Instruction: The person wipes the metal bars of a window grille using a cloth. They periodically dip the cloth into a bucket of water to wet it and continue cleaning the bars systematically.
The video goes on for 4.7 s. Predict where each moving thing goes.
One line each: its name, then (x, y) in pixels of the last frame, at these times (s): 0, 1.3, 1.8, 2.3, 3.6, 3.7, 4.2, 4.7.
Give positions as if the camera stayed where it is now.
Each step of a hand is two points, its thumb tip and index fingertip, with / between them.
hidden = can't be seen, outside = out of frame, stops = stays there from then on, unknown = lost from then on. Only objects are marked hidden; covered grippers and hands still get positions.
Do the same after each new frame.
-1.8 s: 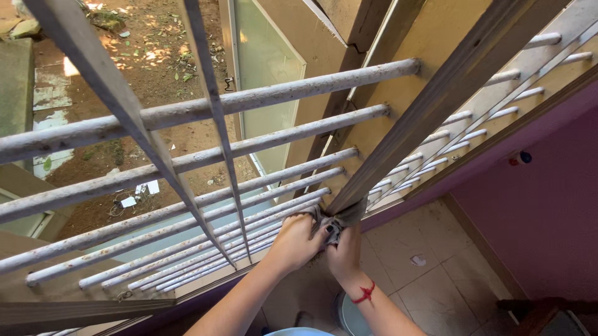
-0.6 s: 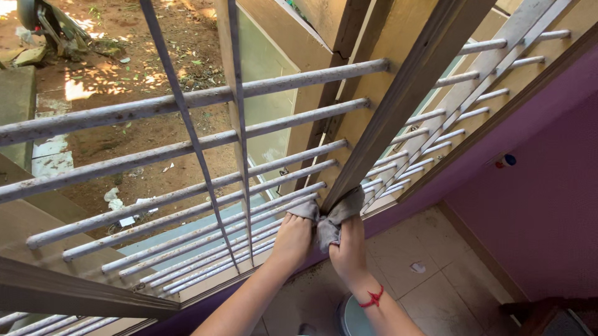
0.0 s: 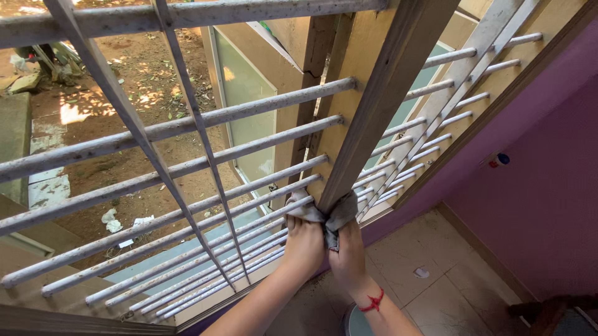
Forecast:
grey cleaning cloth: (327, 217) (320, 233) (327, 214) (332, 186) (321, 162) (315, 208) (314, 90) (255, 119)
left hand: (318, 237)/(315, 223) (316, 258)/(315, 235) (324, 234)/(321, 210) (339, 207)/(338, 181) (321, 198)/(326, 176) (312, 231)/(315, 212) (322, 153)/(317, 126) (269, 159)/(257, 118)
right hand: (333, 236)/(337, 213) (319, 251)/(324, 226) (328, 239)/(334, 206) (340, 191)/(339, 178) (331, 199)/(337, 165) (320, 227)/(321, 198) (342, 143)/(347, 105) (277, 167)/(277, 128)

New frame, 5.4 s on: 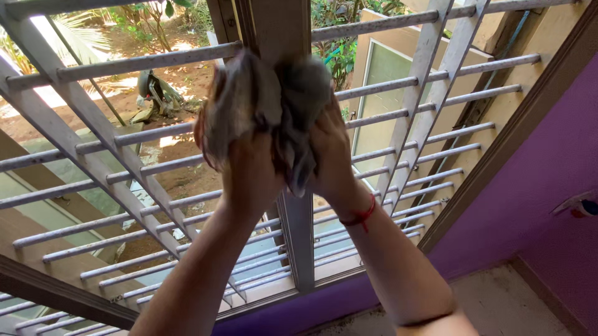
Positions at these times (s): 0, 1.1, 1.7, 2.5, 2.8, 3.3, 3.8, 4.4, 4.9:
grey cleaning cloth: (269, 110) (329, 249) (281, 277) (255, 268) (298, 283) outside outside (427, 309) (443, 332)
left hand: (284, 159)/(276, 135) (327, 261)/(324, 234) (287, 282)/(290, 265) (257, 293)/(265, 271) (288, 313)/(296, 286) outside outside/(379, 320) (421, 314)/(420, 310) outside/(426, 321)
right hand: (284, 161)/(291, 121) (333, 261)/(332, 237) (294, 291)/(294, 276) (244, 288)/(254, 262) (306, 297)/(306, 282) outside outside (428, 318)/(435, 314) outside

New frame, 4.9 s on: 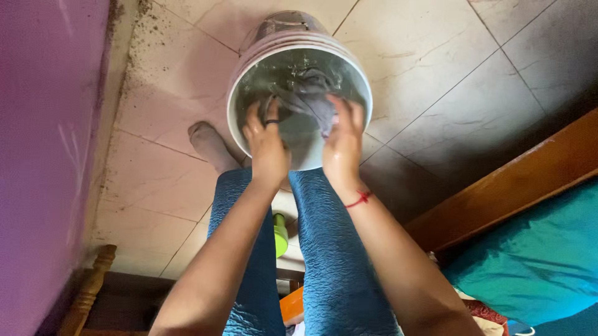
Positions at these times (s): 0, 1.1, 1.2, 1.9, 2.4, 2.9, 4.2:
grey cleaning cloth: (306, 98) (263, 73) (274, 82) (317, 156) (313, 154) (309, 163) hidden
left hand: (276, 141)/(273, 102) (259, 88)/(254, 87) (259, 85)/(263, 88) (299, 142)/(313, 149) (311, 148)/(323, 149) (315, 172)/(309, 173) outside
right hand: (335, 125)/(328, 95) (270, 86)/(273, 74) (273, 99)/(277, 85) (337, 132)/(346, 128) (316, 104)/(303, 104) (302, 124)/(302, 141) unknown

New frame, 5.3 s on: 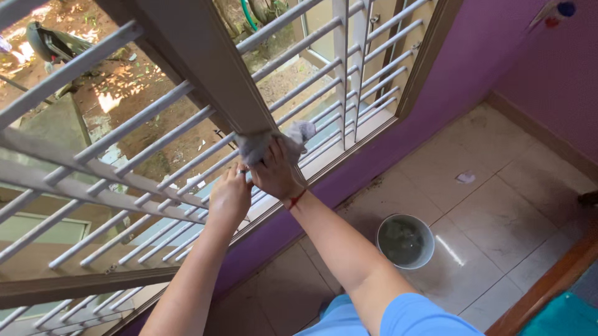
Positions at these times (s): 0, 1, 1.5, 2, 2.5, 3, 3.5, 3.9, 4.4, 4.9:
grey cleaning cloth: (273, 146) (280, 190) (293, 192) (294, 190) (288, 179) (283, 195) (267, 213) (279, 205) (279, 208) (291, 202)
left hand: (252, 183)/(243, 160) (231, 161)/(230, 158) (232, 158)/(236, 162) (232, 160)/(235, 161) (231, 163)/(230, 163) (233, 163)/(232, 162) (236, 163)/(234, 158) (237, 162)/(236, 157) (234, 161)/(238, 155) (236, 157)/(242, 147)
right hand: (250, 164)/(247, 153) (272, 187)/(279, 175) (287, 190)/(290, 181) (288, 187)/(299, 180) (251, 169)/(261, 163) (281, 196)/(290, 195) (262, 212)/(271, 209) (275, 206)/(283, 201) (277, 207)/(284, 205) (254, 203)/(262, 193)

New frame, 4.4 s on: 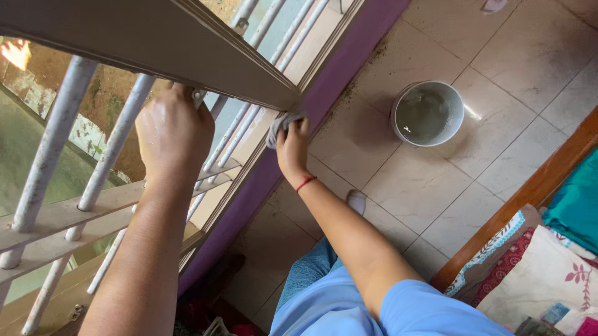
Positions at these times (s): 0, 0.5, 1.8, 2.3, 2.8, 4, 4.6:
grey cleaning cloth: (283, 127) (295, 115) (290, 96) (274, 101) (256, 106) (205, 146) (195, 149)
left hand: (190, 98)/(193, 86) (188, 93)/(189, 72) (176, 68)/(181, 62) (184, 57)/(181, 33) (185, 61)/(178, 31) (182, 211)/(158, 198) (175, 168)/(181, 166)
right hand: (280, 127)/(288, 120) (250, 133)/(255, 115) (263, 111)/(245, 92) (284, 105)/(276, 92) (242, 90)/(232, 92) (211, 145)/(196, 123) (179, 128)/(184, 118)

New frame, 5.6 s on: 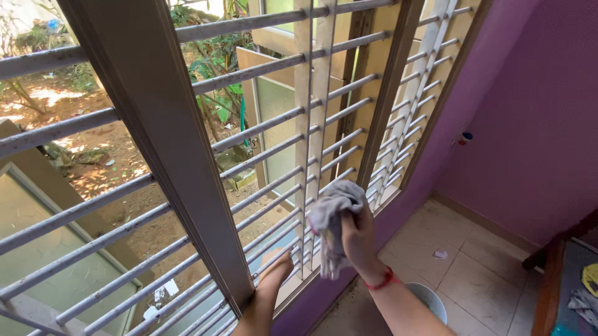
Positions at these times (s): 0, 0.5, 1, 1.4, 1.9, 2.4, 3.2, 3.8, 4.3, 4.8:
grey cleaning cloth: (335, 219) (279, 201) (272, 210) (269, 187) (245, 229) (274, 227) (274, 240) (274, 237) (289, 242) (273, 226)
left hand: (286, 254)/(289, 241) (285, 258)/(288, 249) (283, 271)/(288, 260) (280, 252)/(287, 241) (284, 252)/(287, 240) (285, 250)/(284, 238) (280, 232)/(273, 226) (281, 253)/(281, 242) (280, 256)/(280, 246) (277, 256)/(279, 259)
right hand: (338, 210)/(333, 197) (281, 201)/(273, 184) (272, 214)/(273, 188) (268, 202)/(268, 179) (248, 235)/(244, 221) (260, 236)/(246, 220) (261, 260)/(251, 243) (253, 255)/(247, 240) (273, 260)/(268, 244) (278, 244)/(273, 237)

